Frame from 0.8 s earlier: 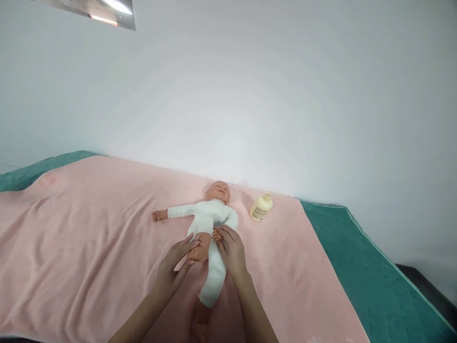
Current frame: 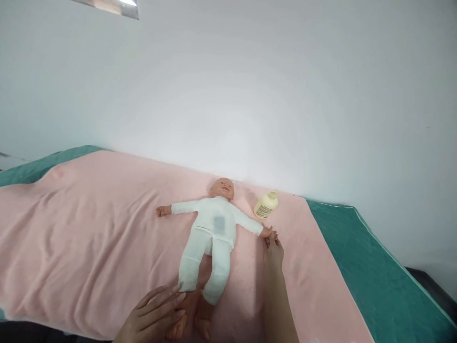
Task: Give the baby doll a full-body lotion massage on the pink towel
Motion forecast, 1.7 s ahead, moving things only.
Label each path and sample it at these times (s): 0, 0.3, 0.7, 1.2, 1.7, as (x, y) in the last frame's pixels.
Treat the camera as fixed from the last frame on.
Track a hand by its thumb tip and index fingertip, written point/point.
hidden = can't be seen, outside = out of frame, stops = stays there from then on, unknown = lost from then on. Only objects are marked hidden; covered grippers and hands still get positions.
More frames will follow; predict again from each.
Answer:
left hand: (173, 328)/(182, 311) (173, 333)/(183, 323) (152, 300)/(163, 279) (166, 210)/(167, 210) (164, 197)/(166, 199)
right hand: (271, 230)/(269, 230) (273, 232)/(274, 232) (262, 246)/(276, 239) outside/(198, 317) (208, 332)/(205, 309)

